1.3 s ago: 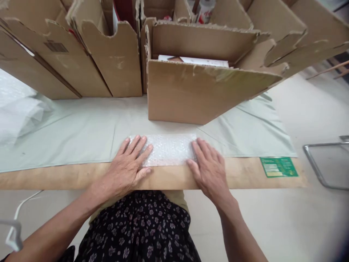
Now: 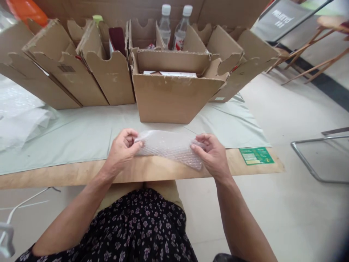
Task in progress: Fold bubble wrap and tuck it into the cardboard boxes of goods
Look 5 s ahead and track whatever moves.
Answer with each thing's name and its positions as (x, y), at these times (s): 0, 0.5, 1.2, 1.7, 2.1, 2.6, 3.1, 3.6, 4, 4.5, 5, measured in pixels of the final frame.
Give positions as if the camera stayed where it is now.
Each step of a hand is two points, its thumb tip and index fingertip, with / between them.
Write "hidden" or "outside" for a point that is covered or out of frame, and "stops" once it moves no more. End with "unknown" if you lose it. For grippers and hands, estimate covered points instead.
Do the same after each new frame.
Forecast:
short bubble wrap strip: (169, 147) (159, 154) (140, 149) (137, 143) (136, 142) (138, 140) (139, 140) (120, 127) (28, 143) stops
long bubble wrap strip: hidden hidden hidden hidden hidden hidden hidden hidden outside (0, 82) outside
bubble wrap strip: hidden hidden hidden hidden outside (24, 118) (14, 121) (1, 125) outside (14, 127) (14, 127)
left hand: (142, 142)/(139, 136) (132, 151)/(134, 144) (139, 178)/(143, 155) (130, 156)/(135, 156) (93, 138)/(93, 132) (31, 111)/outside unknown
right hand: (191, 144)/(195, 139) (183, 145)/(185, 129) (152, 171)/(148, 160) (149, 160)/(153, 152) (147, 148)/(151, 148) (143, 146)/(155, 138) (145, 150)/(152, 140) (114, 132)/(116, 135) (80, 134)/(77, 123) (113, 135)/(111, 135) (111, 134)/(108, 131)

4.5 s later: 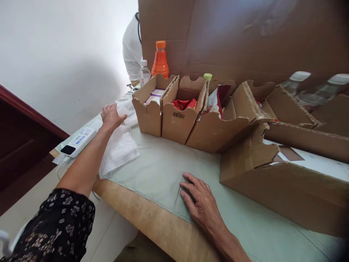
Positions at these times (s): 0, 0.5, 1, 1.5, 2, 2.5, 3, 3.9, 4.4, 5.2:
long bubble wrap strip: (124, 111) (103, 98) (200, 190) (220, 224) (222, 230) (227, 247) (252, 260) (230, 237) (240, 259) (206, 248)
left hand: (125, 109)/(120, 110) (96, 96)/(95, 102) (180, 172)/(192, 173) (196, 205)/(210, 210) (183, 190)/(170, 164) (187, 204)/(182, 200) (195, 235)/(190, 198) (207, 252)/(212, 224) (173, 210)/(169, 206) outside
right hand: (184, 189)/(178, 184) (184, 189)/(178, 181) (228, 202)/(226, 176) (254, 241)/(261, 212) outside/(308, 261) outside outside outside/(270, 256) outside outside

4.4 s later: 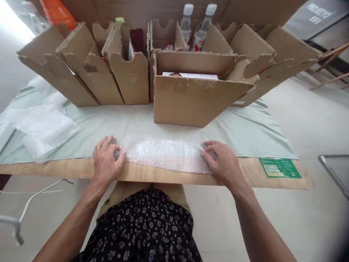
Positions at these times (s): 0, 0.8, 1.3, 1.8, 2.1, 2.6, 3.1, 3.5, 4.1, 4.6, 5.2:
long bubble wrap strip: (165, 155) (137, 157) (136, 142) (138, 144) (137, 143) (138, 148) (140, 149) (136, 151) (151, 167) (261, 100) (238, 77)
left hand: (120, 150)/(117, 150) (122, 199)/(136, 177) (132, 162)/(127, 145) (126, 175)/(129, 171) (126, 161)/(128, 156) (127, 163)/(130, 156) (130, 156)/(132, 149) (126, 163)/(127, 149) (152, 176)/(156, 159) (176, 110)/(172, 61) (166, 89)/(174, 88)
right hand: (203, 151)/(204, 152) (149, 183)/(153, 161) (148, 170)/(144, 162) (143, 168)/(142, 169) (144, 165)/(144, 157) (143, 164)/(140, 158) (145, 163)/(141, 155) (143, 156)/(139, 150) (156, 162)/(157, 160) (276, 96)/(293, 73) (247, 70)/(253, 62)

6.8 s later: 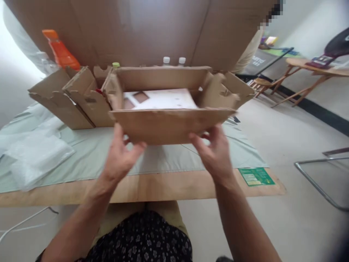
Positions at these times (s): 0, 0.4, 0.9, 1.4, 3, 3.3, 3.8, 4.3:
cardboard box with white carton: (170, 108) (156, 118) (172, 141) (175, 143) (190, 126) (195, 129) (195, 123) (188, 112)
left hand: (145, 145)/(134, 121) (129, 153)/(118, 131) (143, 169)/(134, 147) (152, 190)/(140, 163) (164, 145)/(165, 126) (172, 151)/(168, 126) (173, 151)/(171, 128) (164, 148)/(166, 132)
right hand: (190, 138)/(197, 126) (173, 148)/(181, 133) (185, 158)/(192, 151) (192, 153)/(198, 142) (181, 152)/(188, 147) (182, 153)/(187, 147) (187, 143)/(193, 140) (186, 130)/(193, 127)

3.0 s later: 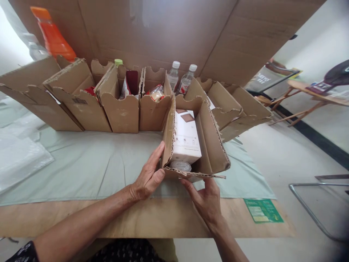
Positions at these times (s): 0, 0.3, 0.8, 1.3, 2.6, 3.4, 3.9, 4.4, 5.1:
cardboard box with white carton: (192, 138) (197, 142) (198, 135) (191, 121) (181, 92) stops
cardboard box with red snack bag: (155, 100) (155, 100) (155, 100) (155, 100) (155, 100) (218, 192) (204, 138) (194, 133) (194, 133)
left hand: (164, 171)/(167, 142) (172, 177)/(171, 144) (174, 175)/(174, 146) (162, 165)/(166, 147) (162, 170)/(169, 162) (132, 186)/(114, 155) (159, 163)/(156, 138) (147, 187)/(150, 169) (127, 219)/(134, 210)
right hand: (183, 177)/(190, 169) (183, 177)/(190, 168) (191, 166)/(197, 161) (190, 147)/(197, 144) (167, 129)/(166, 112) (271, 239)/(276, 220) (215, 168)/(222, 159) unknown

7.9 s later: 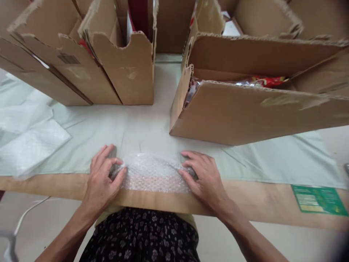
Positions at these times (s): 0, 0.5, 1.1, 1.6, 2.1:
bubble wrap strip: (153, 173) (163, 172) (156, 178) (150, 164) (148, 172)
left hand: (122, 166)/(119, 163) (143, 175)/(146, 159) (151, 232)/(156, 207) (142, 186)/(138, 169) (139, 185)/(142, 180)
right hand: (181, 167)/(183, 166) (192, 189)/(194, 166) (172, 230)/(168, 203) (168, 192)/(158, 186) (163, 195)/(157, 188)

